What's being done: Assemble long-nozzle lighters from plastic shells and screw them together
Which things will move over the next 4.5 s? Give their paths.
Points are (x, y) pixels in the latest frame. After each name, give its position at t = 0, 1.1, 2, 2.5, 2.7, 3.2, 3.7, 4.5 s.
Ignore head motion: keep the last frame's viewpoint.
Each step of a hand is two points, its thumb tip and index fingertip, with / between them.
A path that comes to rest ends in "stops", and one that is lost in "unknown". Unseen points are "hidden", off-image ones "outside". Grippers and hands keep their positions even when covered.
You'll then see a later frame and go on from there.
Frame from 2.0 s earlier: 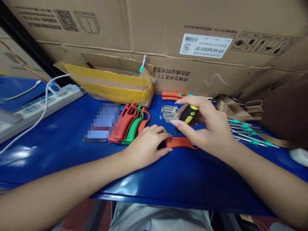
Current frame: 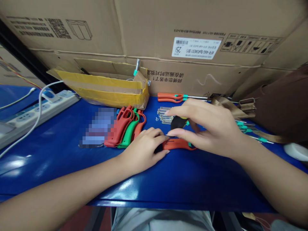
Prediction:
assembled orange long-nozzle lighter: (182, 144) (183, 144) (174, 147) (182, 144) (182, 145) (181, 144) stops
right hand: (173, 130)/(161, 114) (178, 125)/(166, 119) (174, 138)/(163, 117) (180, 127)/(160, 115) (174, 131)/(163, 113) (180, 130)/(161, 115) (175, 134)/(167, 121) (174, 135)/(166, 116)

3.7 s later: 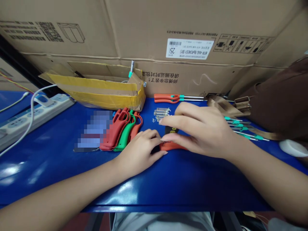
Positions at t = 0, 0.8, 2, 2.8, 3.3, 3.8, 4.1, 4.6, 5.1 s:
black and yellow screwdriver: (170, 130) (171, 128) (170, 128) (168, 130) (179, 118) (182, 145) (192, 119) (174, 103) (171, 102)
assembled orange long-nozzle lighter: (175, 146) (176, 146) (171, 147) (176, 148) (181, 147) (171, 144) (180, 118) (167, 104) (164, 105)
left hand: (167, 151)/(167, 144) (167, 151)/(167, 143) (166, 151)/(167, 144) (167, 151)/(167, 144) (168, 154)/(168, 145) (168, 151)/(166, 143) (166, 156)/(164, 132) (163, 154)/(161, 134) (163, 153)/(160, 137)
right hand: (169, 136)/(161, 123) (168, 137)/(160, 118) (164, 138)/(158, 118) (166, 137)/(157, 127) (175, 122)/(171, 120) (183, 147)/(181, 146) (190, 122)/(187, 118) (173, 107)/(172, 103) (170, 107)/(168, 101)

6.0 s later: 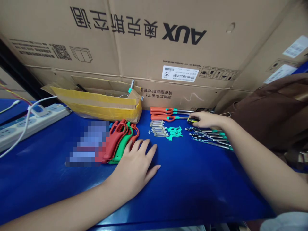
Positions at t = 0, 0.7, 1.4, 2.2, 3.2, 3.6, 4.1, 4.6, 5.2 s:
orange lighter shell half: (134, 138) (140, 139) (145, 147) (173, 157) (173, 171) (175, 166) stops
orange lighter shell half: hidden hidden hidden (170, 153) (166, 149) (168, 150) (167, 151) (165, 145) (165, 145)
left hand: (158, 163)/(157, 146) (142, 163)/(157, 147) (163, 170)/(163, 169) (158, 160)/(163, 149) (159, 158)/(161, 151) (162, 163)/(168, 160) (161, 161)/(161, 162) (160, 160)/(161, 162) (164, 165)/(167, 165)
right hand: (194, 125)/(189, 123) (167, 136)/(159, 134) (152, 154)/(148, 153) (180, 166)/(189, 159) (177, 165)/(175, 164) (181, 159)/(178, 153) (180, 160)/(180, 161) (189, 140)/(187, 143) (211, 130)/(207, 130)

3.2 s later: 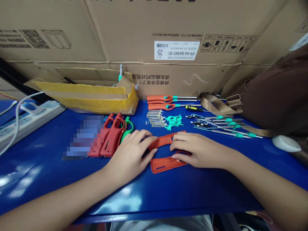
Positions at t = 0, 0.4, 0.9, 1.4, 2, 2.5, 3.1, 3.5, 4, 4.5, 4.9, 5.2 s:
orange lighter shell half: (167, 164) (171, 158) (169, 157) (170, 156) (170, 156) (169, 156) (161, 148) (163, 149) (164, 149) (162, 147) stops
metal nozzle with teal collar and wires: hidden hidden hidden hidden (220, 117) (219, 116) (201, 134) (201, 149) (195, 144) (188, 144) stops
left hand: (155, 149)/(157, 142) (158, 155)/(165, 151) (157, 152)/(158, 154) (156, 152)/(158, 153) (160, 157)/(164, 156) (161, 164)/(165, 155) (153, 154)/(153, 149) (160, 157)/(160, 146) (156, 153)/(161, 143) (158, 149)/(159, 144) (154, 149)/(160, 143) (153, 151)/(159, 144)
right hand: (175, 156)/(173, 155) (180, 149)/(177, 144) (178, 151)/(179, 151) (188, 129)/(187, 133) (216, 117)/(211, 117) (214, 115)/(214, 114) (198, 136)/(197, 135) (192, 153)/(194, 149) (187, 145)/(189, 147) (183, 146)/(180, 146) (180, 149)/(182, 149) (179, 149)/(179, 147)

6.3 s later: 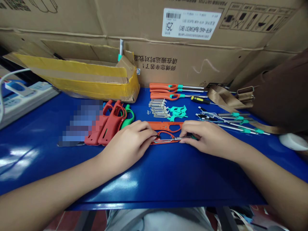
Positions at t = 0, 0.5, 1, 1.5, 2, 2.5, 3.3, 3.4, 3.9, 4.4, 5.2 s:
orange lighter shell half: (162, 139) (163, 140) (163, 141) (163, 142) stops
metal nozzle with teal collar and wires: (190, 136) (192, 135) (191, 135) (192, 137) (193, 137) (195, 138) (198, 142) (198, 143) (199, 141) (195, 137) (187, 143)
left hand: (155, 137)/(157, 137) (156, 140)/(159, 138) (156, 141)/(160, 140) (159, 142)/(162, 142) (161, 149)/(167, 138) (163, 152)/(170, 142) (161, 149)/(166, 141) (161, 149)/(166, 142) (161, 149)/(165, 145) (161, 150)/(163, 148) (162, 140)/(161, 142)
right hand: (182, 139)/(183, 140) (180, 139)/(181, 139) (180, 139)/(181, 140) (179, 140)/(176, 141) (178, 143)/(178, 144) (180, 146)/(181, 146) (186, 143)/(182, 147) (186, 142)/(182, 148) (185, 144)/(184, 146) (181, 141)/(184, 145) (181, 141)/(175, 144)

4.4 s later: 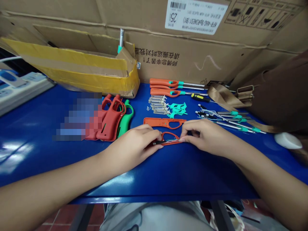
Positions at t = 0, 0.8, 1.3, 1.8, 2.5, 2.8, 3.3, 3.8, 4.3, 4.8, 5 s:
metal nozzle with teal collar and wires: (194, 134) (186, 140) (185, 140) (195, 137) (194, 139) (194, 139) (194, 135) (195, 139) (196, 140) (196, 142) (195, 139)
left hand: (161, 146)/(162, 144) (162, 136)/(160, 138) (160, 136)/(161, 137) (157, 137)/(161, 135) (158, 140)/(162, 138) (159, 139)/(163, 138) (158, 139)/(165, 136) (161, 149)/(163, 145) (160, 145)/(158, 140) (161, 146)/(163, 134) (161, 146)/(164, 135)
right hand: (181, 138)/(183, 141) (180, 138)/(174, 140) (179, 144)/(172, 139) (171, 149)/(164, 145) (168, 146)/(168, 146) (174, 145)/(174, 145) (184, 136)/(184, 138) (185, 138)/(183, 142) (185, 139)/(182, 144) (181, 140)/(178, 145) (178, 138)/(178, 143)

